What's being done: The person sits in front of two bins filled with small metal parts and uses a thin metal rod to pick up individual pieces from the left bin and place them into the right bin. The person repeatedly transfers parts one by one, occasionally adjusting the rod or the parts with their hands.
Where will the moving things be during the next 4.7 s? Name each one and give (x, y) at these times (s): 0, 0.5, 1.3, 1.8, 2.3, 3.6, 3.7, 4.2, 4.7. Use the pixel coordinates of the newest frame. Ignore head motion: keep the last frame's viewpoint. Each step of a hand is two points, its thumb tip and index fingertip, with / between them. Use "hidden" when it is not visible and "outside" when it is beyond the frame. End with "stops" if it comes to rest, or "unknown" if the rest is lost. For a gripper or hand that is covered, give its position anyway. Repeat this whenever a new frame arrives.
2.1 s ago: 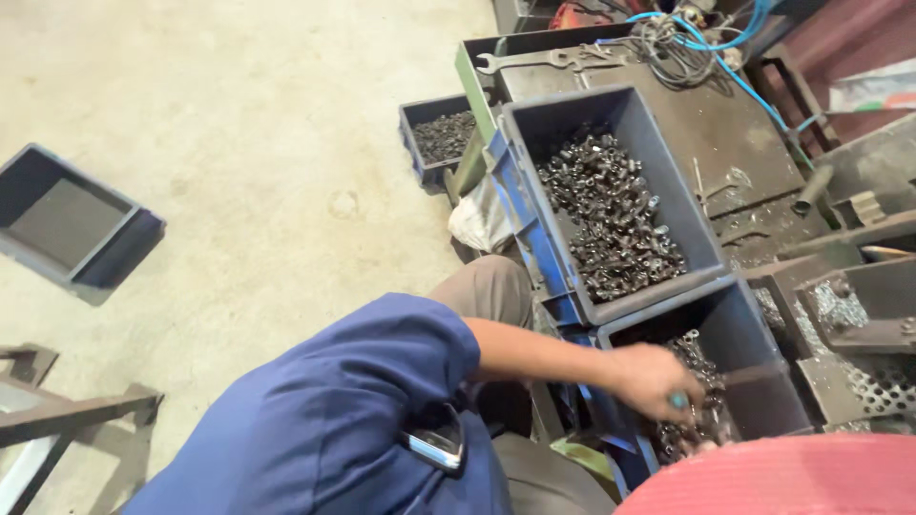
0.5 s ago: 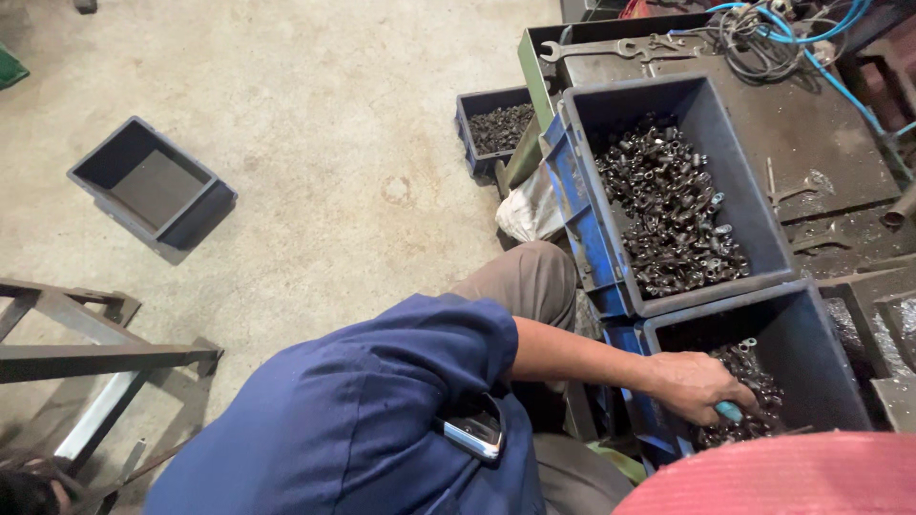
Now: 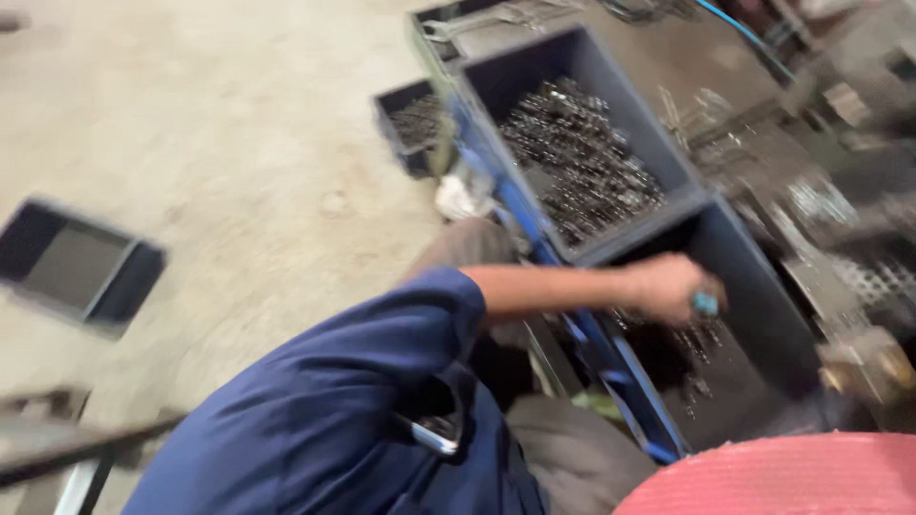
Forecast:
thin metal rod with blue handle: (706, 305) outside (676, 266) (684, 273) (685, 272) (619, 138) (607, 106) (568, 104) (563, 116)
small metal rocker part: hidden (799, 452) (804, 440) (896, 267) outside stops
left hand: (695, 317)/(727, 305) (886, 225)/(890, 217) (663, 261)/(679, 255) (665, 270)/(682, 262) (667, 271)/(686, 264) (614, 143)/(630, 135) (583, 128)/(594, 126) (551, 139)/(547, 142) (545, 150)/(543, 147)
right hand: (774, 412)/(793, 418) (776, 460)/(790, 464) (795, 451)/(808, 447) (915, 278)/(914, 277) (901, 265)/(910, 262) (667, 354)/(711, 353) (665, 355)/(707, 354) (665, 360)/(700, 358) (675, 366)/(722, 369)

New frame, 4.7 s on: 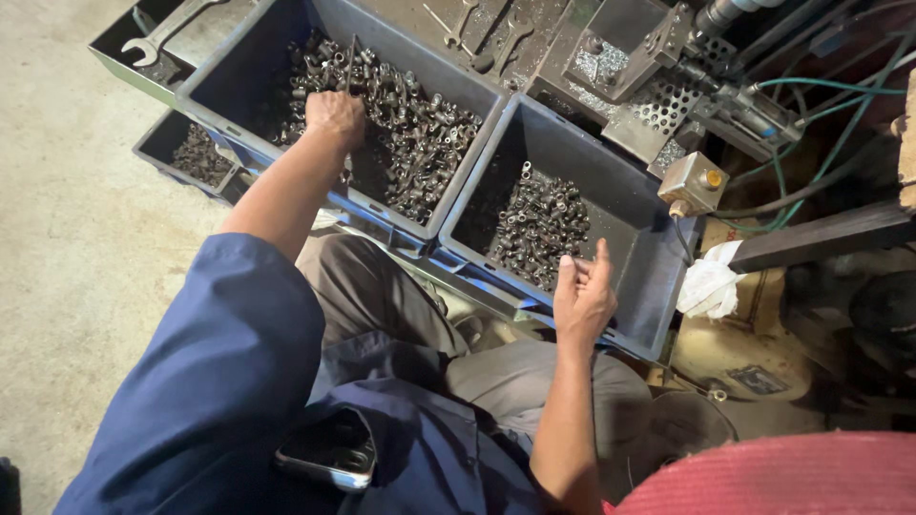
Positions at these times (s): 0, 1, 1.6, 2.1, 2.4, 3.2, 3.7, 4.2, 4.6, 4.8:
thin metal rod with blue handle: (349, 79) (334, 82) (491, 193) (553, 226) (576, 197) (638, 69) (525, 161) (536, 168) stops
small metal rocker part: (691, 70) (691, 70) (691, 70) (691, 70) (691, 70) (674, 70) (553, 185) hidden hidden hidden
small metal rocker part: hidden hidden (519, 215) (589, 264) (623, 268) (613, 257) (609, 233) (679, 83) (679, 73) (694, 75)
left hand: (354, 123)/(349, 120) (340, 119)/(335, 115) (512, 212)/(505, 210) (574, 248)/(566, 253) (584, 214)/(602, 158) (635, 83)/(627, 74) (519, 168)/(531, 152) (527, 173)/(540, 157) stops
right hand: (568, 261)/(602, 241) (559, 259)/(579, 243) (558, 265)/(587, 239) (572, 264)/(583, 245) (600, 265)/(614, 245) (586, 258)/(606, 246) (616, 239)/(618, 233) (697, 81)/(696, 80) (699, 67)/(705, 63) (683, 79)/(696, 58)

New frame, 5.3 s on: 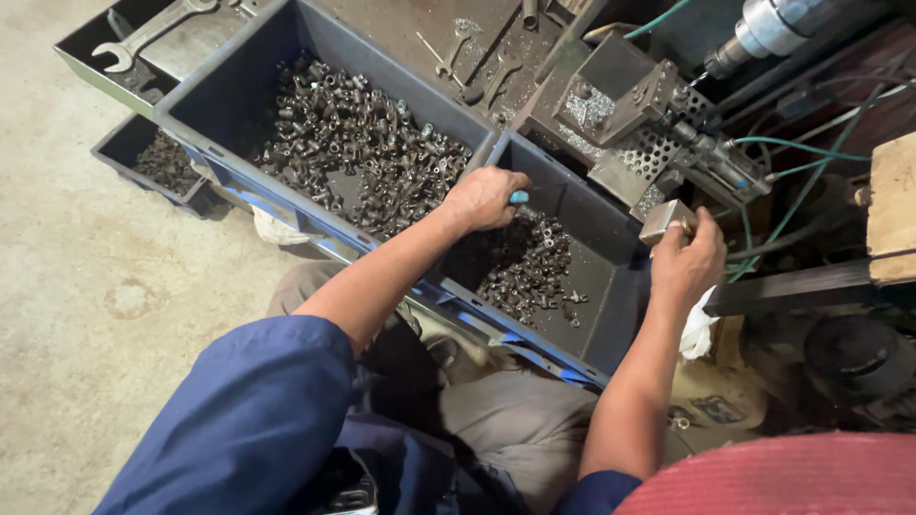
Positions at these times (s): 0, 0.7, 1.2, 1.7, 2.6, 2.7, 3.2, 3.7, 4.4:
thin metal rod with blue handle: (522, 200) (532, 197) (512, 260) (509, 257) (512, 262) (512, 265) (434, 147) (390, 166) (451, 197)
left hand: (512, 207)/(523, 188) (515, 206)/(537, 184) (498, 262)/(517, 248) (491, 259)/(504, 243) (491, 263)/(510, 250) (491, 268)/(509, 252) (428, 158)/(439, 142) (375, 193)/(374, 188) (473, 222)/(467, 203)
right hand: (675, 224)/(702, 207) (585, 348)/(605, 332) (472, 368)/(488, 345) (440, 308)/(442, 311) (447, 379)/(458, 379) (449, 378)/(458, 390) (461, 371)/(471, 350) (648, 338)/(707, 319) (540, 301)/(561, 276)

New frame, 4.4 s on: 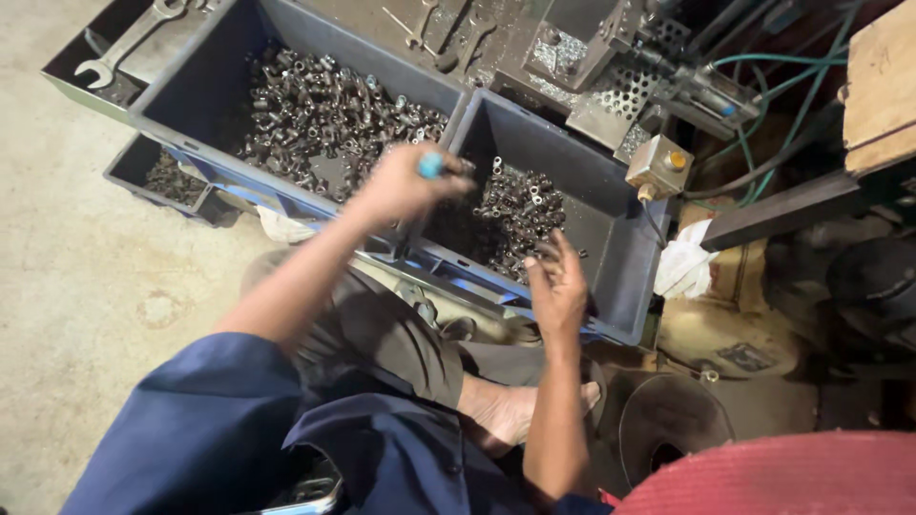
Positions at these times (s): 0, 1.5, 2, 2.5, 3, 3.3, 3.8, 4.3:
thin metal rod with blue handle: (432, 166) (493, 129) (504, 168) (509, 170) (512, 167) (512, 167) (508, 165) (398, 88)
small metal rocker part: (647, 51) (506, 170) hidden hidden hidden hidden hidden hidden
small metal rocker part: (467, 175) (575, 256) (630, 84) (632, 65) (649, 58) stops
left hand: (457, 188)/(449, 171) (500, 137)/(500, 126) (486, 169)/(493, 154) (489, 173)/(497, 157) (493, 172)/(498, 155) (494, 170)/(496, 155) (491, 170)/(498, 151) (385, 122)/(391, 114)
right hand: (536, 261)/(555, 234) (587, 255)/(590, 249) (650, 86)/(655, 85) (659, 58)/(660, 56) (674, 170)/(698, 153) (667, 169)/(697, 150) (572, 263)/(601, 243) (577, 263)/(602, 246)

